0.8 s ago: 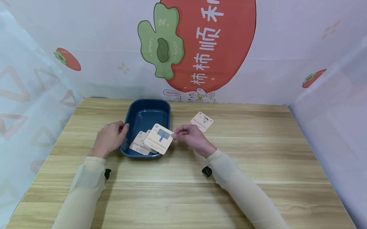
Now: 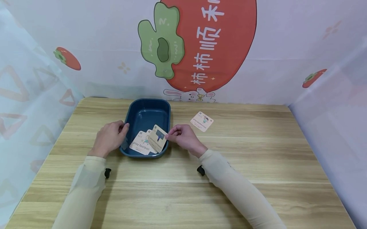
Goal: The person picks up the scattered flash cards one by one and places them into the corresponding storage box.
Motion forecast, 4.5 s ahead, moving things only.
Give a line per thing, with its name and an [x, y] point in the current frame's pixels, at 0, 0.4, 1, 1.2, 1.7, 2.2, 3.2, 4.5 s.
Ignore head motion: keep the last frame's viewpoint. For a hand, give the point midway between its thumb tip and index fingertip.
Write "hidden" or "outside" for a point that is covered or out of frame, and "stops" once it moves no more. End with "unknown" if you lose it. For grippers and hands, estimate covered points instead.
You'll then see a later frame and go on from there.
right hand: [167, 136] [167, 137] [166, 136] [165, 136] [173, 136] [194, 132] [208, 126] [208, 126]

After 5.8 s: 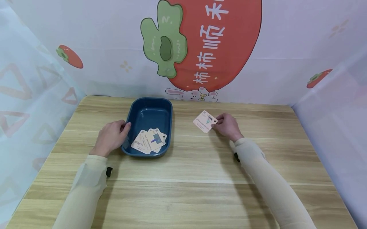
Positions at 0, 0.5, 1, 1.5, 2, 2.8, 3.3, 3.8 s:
flash card with a cartoon child picture: [205, 122] [204, 122] [203, 122] [200, 122] [193, 124] [176, 129] [170, 133] [164, 137]
right hand: [215, 123] [216, 122] [215, 123] [214, 123] [207, 124] [191, 127] [185, 131] [178, 133]

